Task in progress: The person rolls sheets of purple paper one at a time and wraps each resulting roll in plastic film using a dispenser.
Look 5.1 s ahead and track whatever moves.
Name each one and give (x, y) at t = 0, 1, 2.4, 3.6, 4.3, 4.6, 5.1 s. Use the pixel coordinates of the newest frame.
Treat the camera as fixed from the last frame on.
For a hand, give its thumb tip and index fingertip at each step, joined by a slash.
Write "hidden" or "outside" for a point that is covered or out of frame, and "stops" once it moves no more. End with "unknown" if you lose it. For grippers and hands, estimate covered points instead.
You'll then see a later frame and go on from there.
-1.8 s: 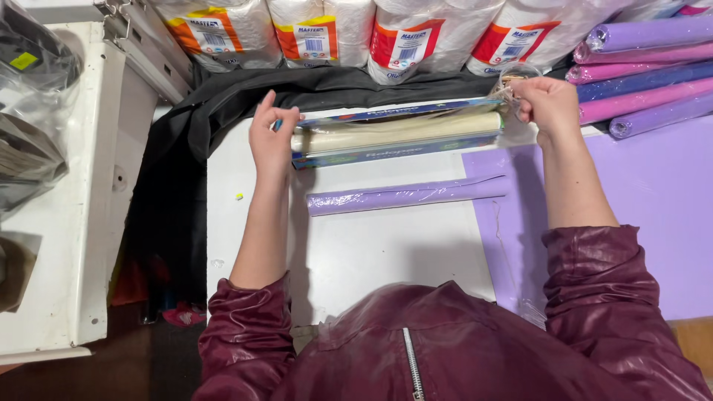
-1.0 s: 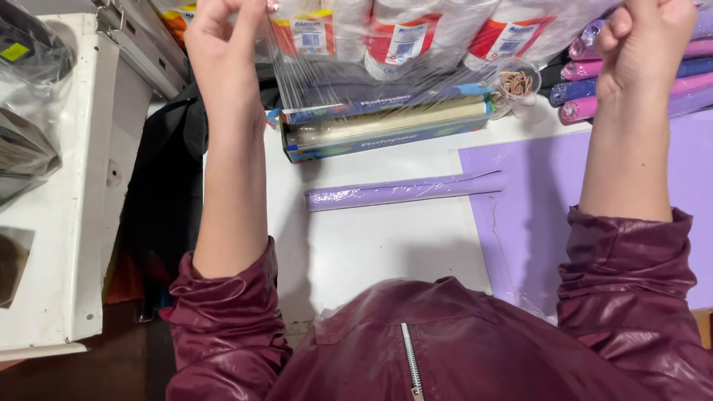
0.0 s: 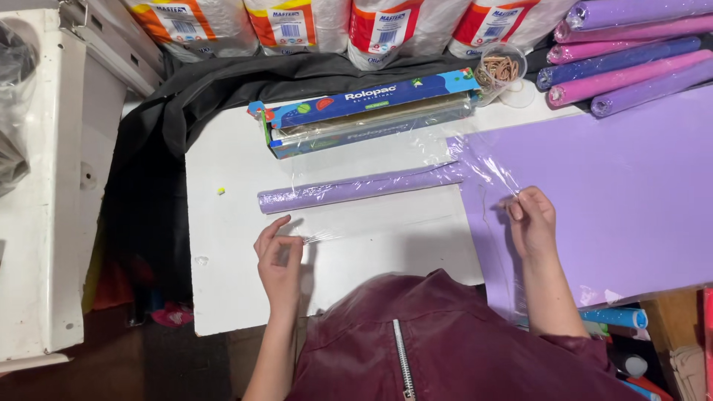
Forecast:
piece of clear plastic film: (390, 184) (388, 200) (388, 198) (371, 193) (353, 202) (353, 205) (368, 201)
left hand: (302, 240)/(304, 246) (319, 257)/(320, 266) (316, 255)/(310, 263) (316, 179)/(304, 164) (288, 156)/(276, 154) stops
right hand: (521, 192)/(518, 198) (498, 210)/(499, 212) (496, 218)/(497, 221) (435, 170)/(434, 158) (275, 147)/(271, 141) (279, 147)/(277, 144) (340, 129)/(338, 132)

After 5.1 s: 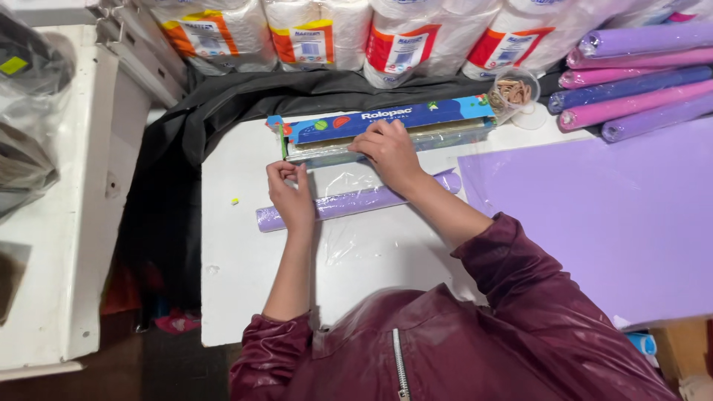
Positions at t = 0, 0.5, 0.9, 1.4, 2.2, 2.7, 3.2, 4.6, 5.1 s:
rolled purple paper: (359, 200) (359, 200) (359, 200) (356, 198) (380, 188) (366, 230) (366, 241) (364, 248) (364, 249)
piece of clear plastic film: (379, 217) (392, 215) (388, 215) (391, 209) (394, 186) (396, 217) (396, 224) (405, 223) (409, 221)
left hand: (301, 166)/(290, 169) (301, 166)/(291, 171) (295, 169)/(285, 171) (337, 209)/(340, 194) (331, 213)/(309, 158) (316, 244)/(324, 225) (351, 270)/(344, 259) (379, 211)/(367, 213) (375, 199)/(370, 201)
right hand: (355, 147)/(353, 150) (473, 128)/(470, 129) (474, 141)/(477, 135) (423, 191)/(420, 176) (451, 184)/(455, 171) (452, 230)/(460, 201) (456, 227)/(461, 223) (396, 254)/(397, 241) (400, 253)/(402, 241)

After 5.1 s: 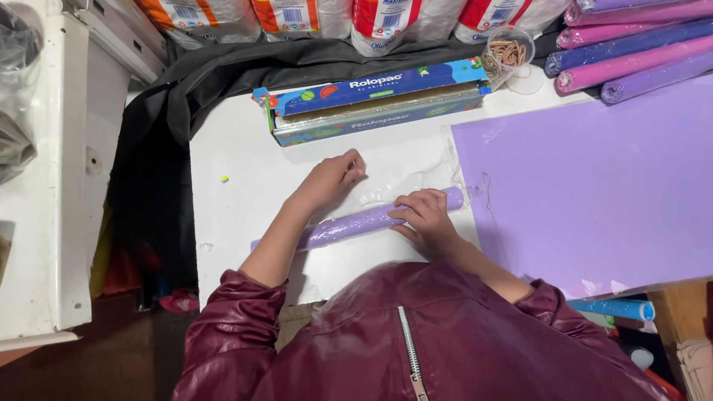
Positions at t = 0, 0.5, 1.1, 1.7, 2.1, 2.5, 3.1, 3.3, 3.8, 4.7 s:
rolled purple paper: (356, 224) (358, 226) (357, 224) (357, 222) (359, 215) (358, 211) (354, 211) (353, 212) (360, 210) (361, 201)
left hand: (363, 171)/(358, 173) (355, 200)/(331, 208) (310, 189)/(282, 213) (317, 187)/(315, 188) (337, 181)/(334, 168) (336, 183)/(336, 178) (338, 196)/(338, 198) (335, 197)/(336, 199) (332, 193)/(333, 194) (343, 218)/(338, 218)
right hand: (391, 225)/(392, 213) (393, 225)/(393, 219) (393, 224)/(392, 218) (391, 223)/(389, 212) (341, 250)/(323, 236) (321, 236)/(311, 209) (363, 212)/(357, 163) (399, 187)/(401, 169) (436, 204)/(443, 190) (445, 176)/(448, 171)

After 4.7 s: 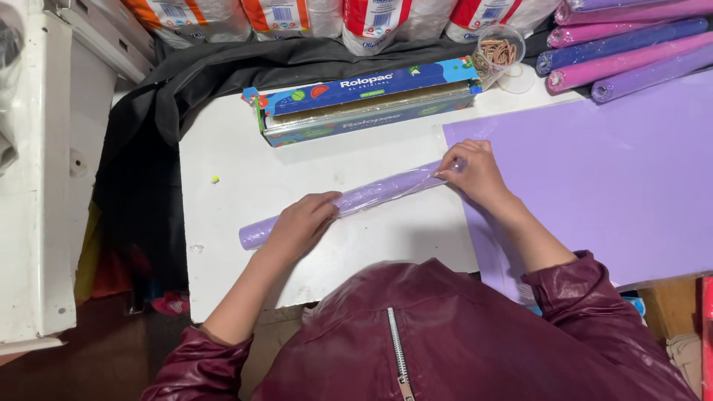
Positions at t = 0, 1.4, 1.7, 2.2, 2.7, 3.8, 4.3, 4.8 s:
rolled purple paper: (354, 200) (344, 208) (338, 206) (339, 204) (338, 206) (338, 210) (340, 213) (385, 224)
piece of clear plastic film: (384, 190) (368, 203) (362, 201) (363, 198) (361, 201) hidden hidden hidden
left hand: (336, 218)/(332, 217) (392, 201)/(409, 180) (394, 198)/(410, 179) (393, 195)/(407, 177) (389, 198)/(410, 176) (392, 208)/(412, 181) (376, 217)/(379, 199) (363, 255)/(369, 226)
right hand: (439, 174)/(442, 169) (448, 193)/(440, 172) (445, 172)/(450, 167) (452, 179)/(450, 165) (445, 182)/(453, 163) (460, 180)/(451, 157) (427, 169)/(434, 187) (446, 182)/(455, 187)

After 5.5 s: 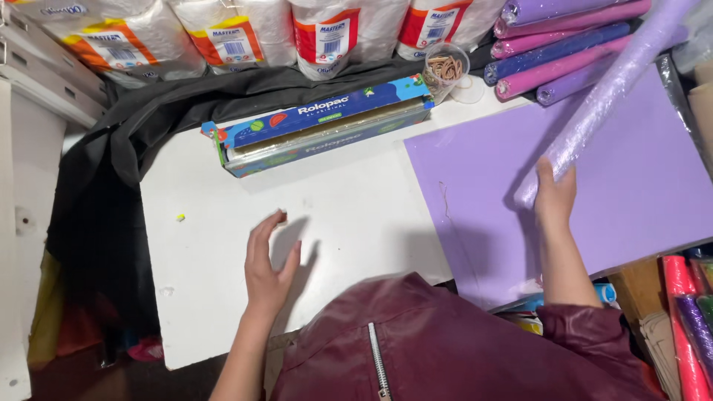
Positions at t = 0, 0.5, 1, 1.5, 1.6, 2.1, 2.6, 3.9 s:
rolled purple paper: (607, 95) (613, 27) (605, 50) stops
plastic pack of purple sheets: (563, 187) (563, 187) (563, 187) (563, 187) (567, 186) (565, 191) (541, 194) (569, 202)
purple paper sheet: hidden hidden hidden hidden hidden (436, 206) (403, 210) (270, 295)
left hand: (298, 241)/(279, 212) (267, 281)/(247, 255) (365, 272)/(367, 249) (428, 260)/(439, 240) (428, 250)/(438, 230) (457, 216)/(449, 212) (427, 230)/(414, 237) (95, 395)/(80, 368)
right hand: (539, 154)/(563, 153) (563, 44)/(569, 47) (443, 215)/(450, 201) (442, 230)/(449, 225) (442, 228)/(451, 229) (477, 214)/(476, 208) (688, 254)/(669, 264) (712, 216)/(702, 217)

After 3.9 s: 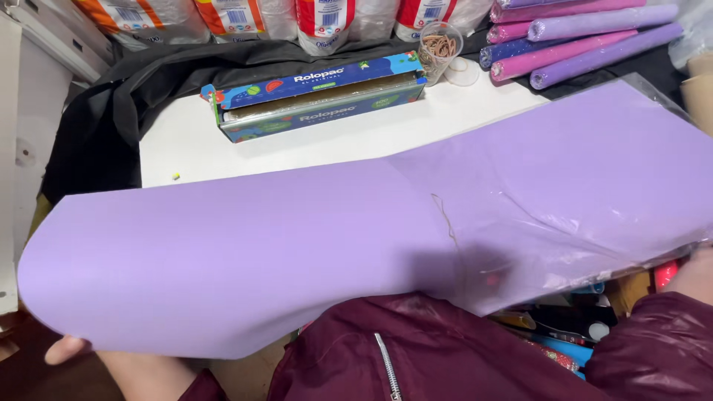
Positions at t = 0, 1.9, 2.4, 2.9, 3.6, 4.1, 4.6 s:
plastic pack of purple sheets: (568, 195) (555, 167) stops
purple paper sheet: (267, 256) (201, 311) (285, 125) (330, 125) (315, 106) (314, 101) (313, 91)
right hand: (710, 207)/(700, 208) (367, 198)/(365, 176) (469, 160)/(482, 153) (380, 229)/(378, 245) (381, 213)/(379, 219) (371, 202)/(378, 201) (408, 181)/(412, 181)

